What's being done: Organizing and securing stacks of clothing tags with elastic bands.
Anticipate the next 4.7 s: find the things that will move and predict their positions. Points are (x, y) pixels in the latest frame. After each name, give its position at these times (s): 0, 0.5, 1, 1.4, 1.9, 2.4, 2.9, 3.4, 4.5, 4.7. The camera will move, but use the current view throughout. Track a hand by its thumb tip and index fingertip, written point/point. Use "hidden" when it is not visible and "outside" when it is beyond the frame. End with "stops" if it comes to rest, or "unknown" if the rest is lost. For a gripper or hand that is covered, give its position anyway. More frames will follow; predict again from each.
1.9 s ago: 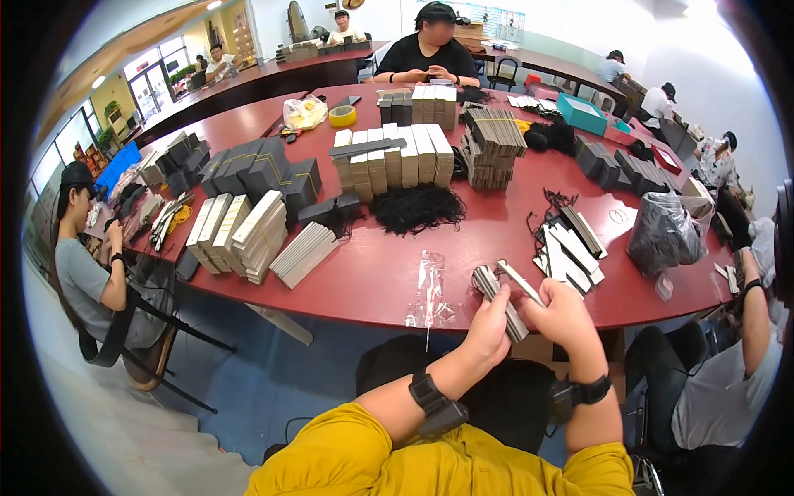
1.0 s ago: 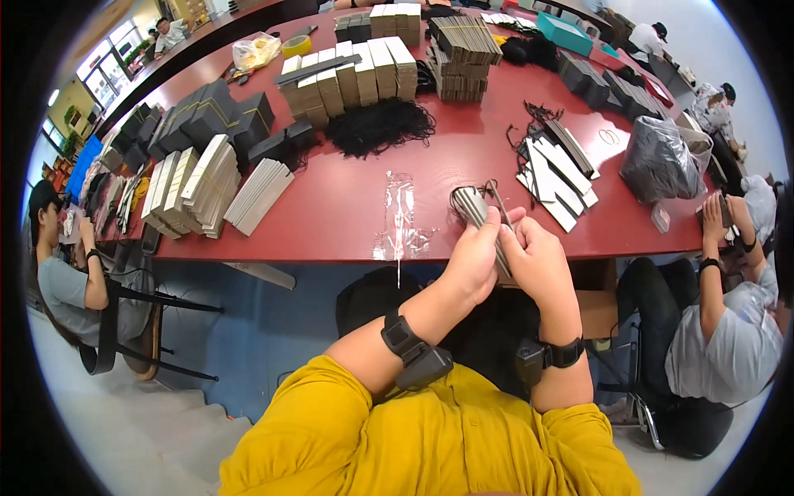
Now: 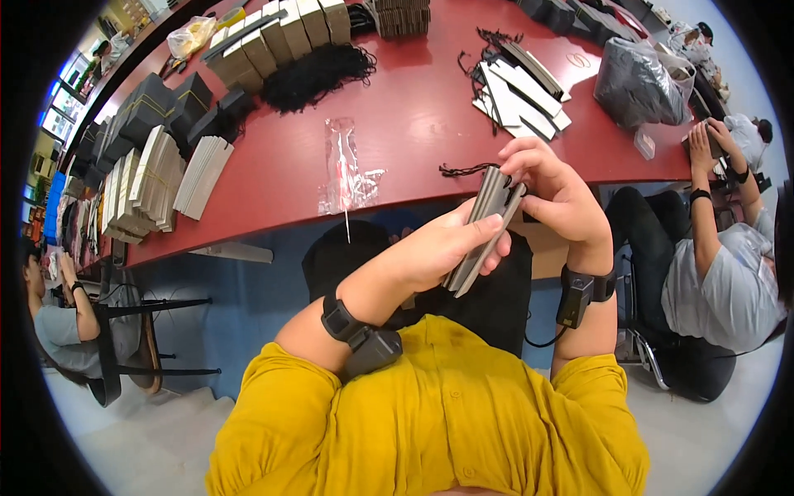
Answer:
bundle of grey stringed tags: (484, 231) (482, 248) (469, 247) (472, 248) (471, 254) (455, 170) (457, 149) (459, 147) stops
white stringed tag: hidden hidden hidden hidden hidden hidden (531, 93) (467, 128) hidden hidden
left hand: (501, 214)/(510, 217) (502, 248)/(503, 243) (486, 247)/(483, 237) (488, 243)/(489, 238) (491, 267)/(498, 265) (464, 140)/(466, 150) (470, 127)/(465, 127) (471, 119)/(477, 122) (468, 123)/(467, 130) (482, 121)/(473, 124)
right hand: (522, 201)/(508, 179) (517, 199)/(506, 190) (508, 214)/(497, 219) (508, 227)/(498, 217) (525, 185)/(522, 184) (506, 122)/(519, 125) (539, 107)/(550, 98) (503, 154)/(508, 159) (538, 133)/(553, 134) (529, 140)/(538, 144)

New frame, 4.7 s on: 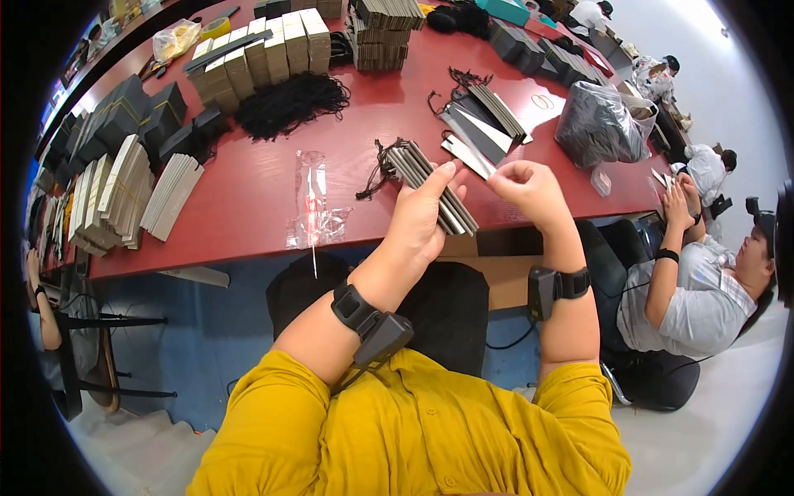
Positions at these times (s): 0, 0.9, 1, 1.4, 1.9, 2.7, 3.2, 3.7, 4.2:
small bunch of grey tags: hidden hidden hidden hidden hidden (500, 110) (507, 113) (497, 108) (466, 148)
left hand: (448, 163)/(439, 164) (445, 171)/(441, 172) (442, 172)/(437, 173) (442, 173)/(440, 173) (443, 169)/(443, 170) (440, 168)/(444, 166) (440, 178)/(442, 175) (447, 168)/(447, 165) (443, 165)/(447, 159)
right hand: (491, 181)/(499, 184) (487, 158)/(507, 147) (484, 164)/(504, 150) (484, 155)/(502, 142) (499, 137)/(499, 155) (530, 114)/(530, 117) (523, 128)/(528, 127) (522, 130)/(518, 128) (487, 167)/(480, 169)

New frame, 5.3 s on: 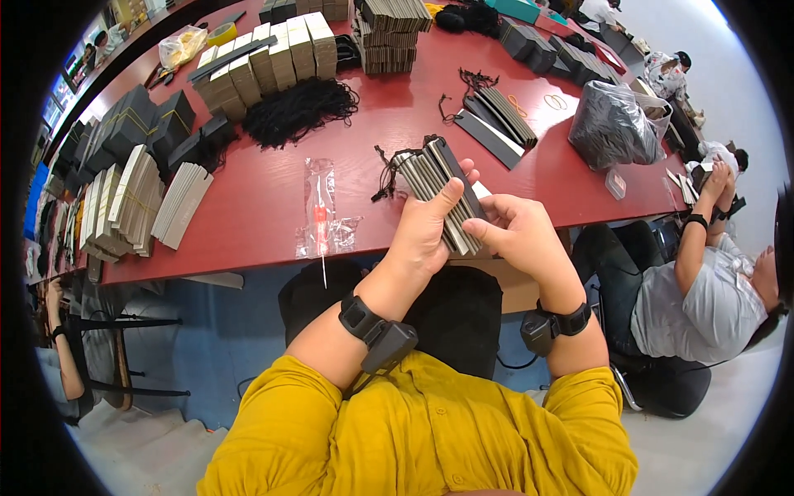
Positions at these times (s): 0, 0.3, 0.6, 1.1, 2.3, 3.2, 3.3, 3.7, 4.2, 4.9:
bundle of grey stringed tags: (444, 195) (447, 198) (448, 196) (453, 197) (451, 194) (455, 196) (453, 198) (449, 198) (449, 197) (460, 194)
right hand: (469, 223)/(477, 211) (481, 213)/(472, 218) (489, 209)/(475, 217) (486, 213)/(475, 216) (494, 206)/(476, 215) (478, 218)/(485, 207) (481, 215)/(491, 207) (479, 214)/(484, 208) (488, 208)/(487, 208) (503, 206)/(488, 199)

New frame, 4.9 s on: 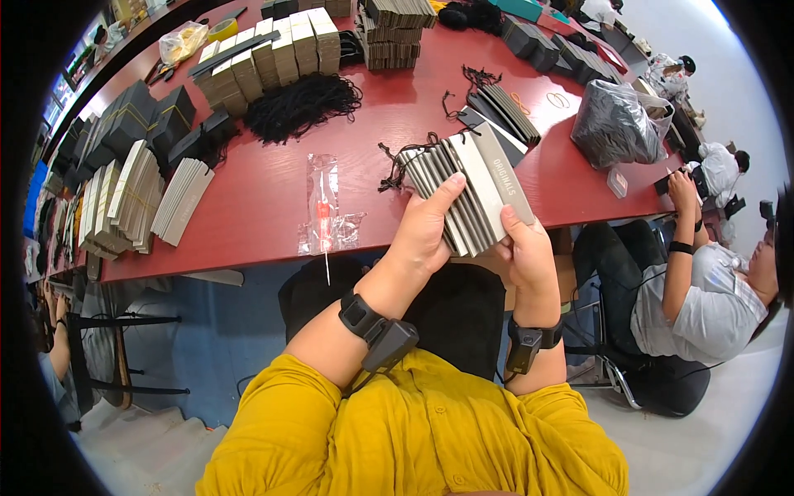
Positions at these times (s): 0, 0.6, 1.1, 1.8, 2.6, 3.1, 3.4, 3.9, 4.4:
bundle of grey stringed tags: (464, 191) (464, 194) (465, 195) (449, 206) (468, 238) (423, 215) (427, 205) (430, 205) (445, 187)
white and black stringed tag: hidden hidden hidden (467, 176) (467, 176) (468, 176) (481, 159) (469, 175) hidden
left hand: (458, 177)/(466, 168) (459, 179)/(467, 171) (463, 181)/(470, 173) (461, 185)/(470, 182) (476, 225)/(497, 208) (422, 188)/(431, 180) (436, 176)/(442, 173) (444, 179)/(447, 174) (476, 181)/(461, 160)
right hand: (506, 203)/(492, 197) (495, 203)/(486, 189) (499, 209)/(484, 211) (519, 212)/(492, 214) (482, 269)/(507, 314) (483, 198)/(500, 194) (488, 193)/(497, 193) (481, 200)/(498, 195) (474, 212)/(472, 205)

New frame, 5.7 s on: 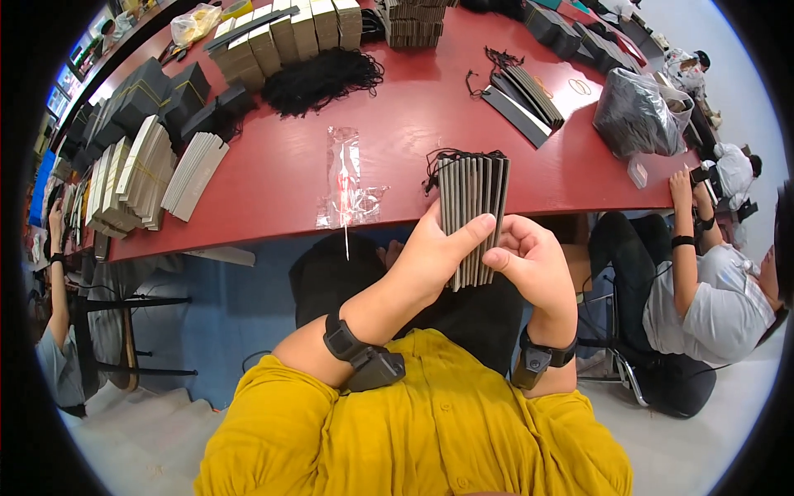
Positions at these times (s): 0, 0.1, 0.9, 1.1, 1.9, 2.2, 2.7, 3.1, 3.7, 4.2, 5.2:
bundle of grey stringed tags: (471, 213) (473, 214) (478, 218) (476, 218) (480, 215) (482, 216) (481, 212) (483, 213) (480, 215) (447, 174) (474, 176)
left hand: (488, 219)/(482, 200) (488, 219)/(483, 200) (493, 220)/(489, 201) (490, 215)/(491, 203) (500, 222)/(489, 198) (501, 223)/(488, 198) (501, 219)/(489, 195) (456, 207)/(488, 197) (450, 206)/(486, 195) (462, 158)/(480, 163) (478, 160)/(496, 165)
right hand: (485, 253)/(485, 232) (484, 252)/(485, 231) (487, 252)/(488, 229) (486, 256)/(488, 228) (483, 256)/(488, 225) (478, 260)/(486, 225) (470, 268)/(481, 223) (476, 266)/(484, 223) (475, 267)/(483, 223) (501, 212)/(506, 166) (543, 108)/(551, 116)

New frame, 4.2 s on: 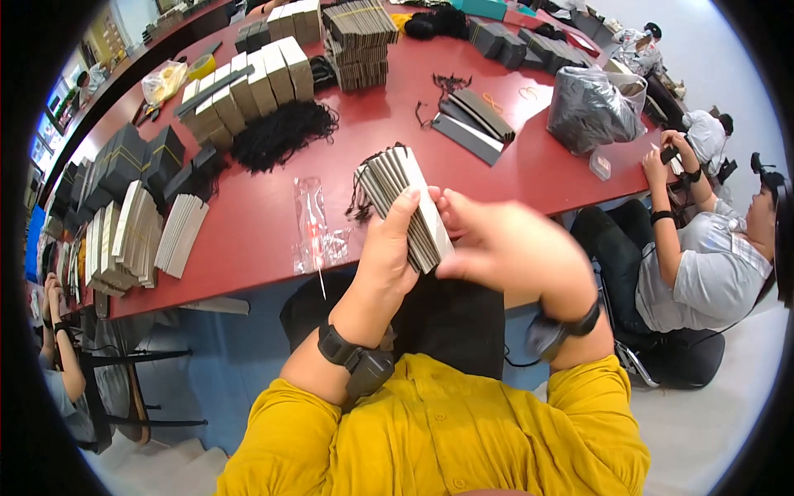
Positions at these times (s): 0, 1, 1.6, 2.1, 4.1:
bundle of grey stringed tags: (404, 208) (432, 204) (435, 206) hidden (265, 293)
left hand: (415, 192)/(435, 192) (433, 190)/(453, 191) (441, 192)/(456, 191) unknown
right hand: (458, 236)/(459, 191) (498, 124)/(509, 130) (500, 126)/(508, 127) (509, 118)/(510, 124) (293, 275)/(242, 246)

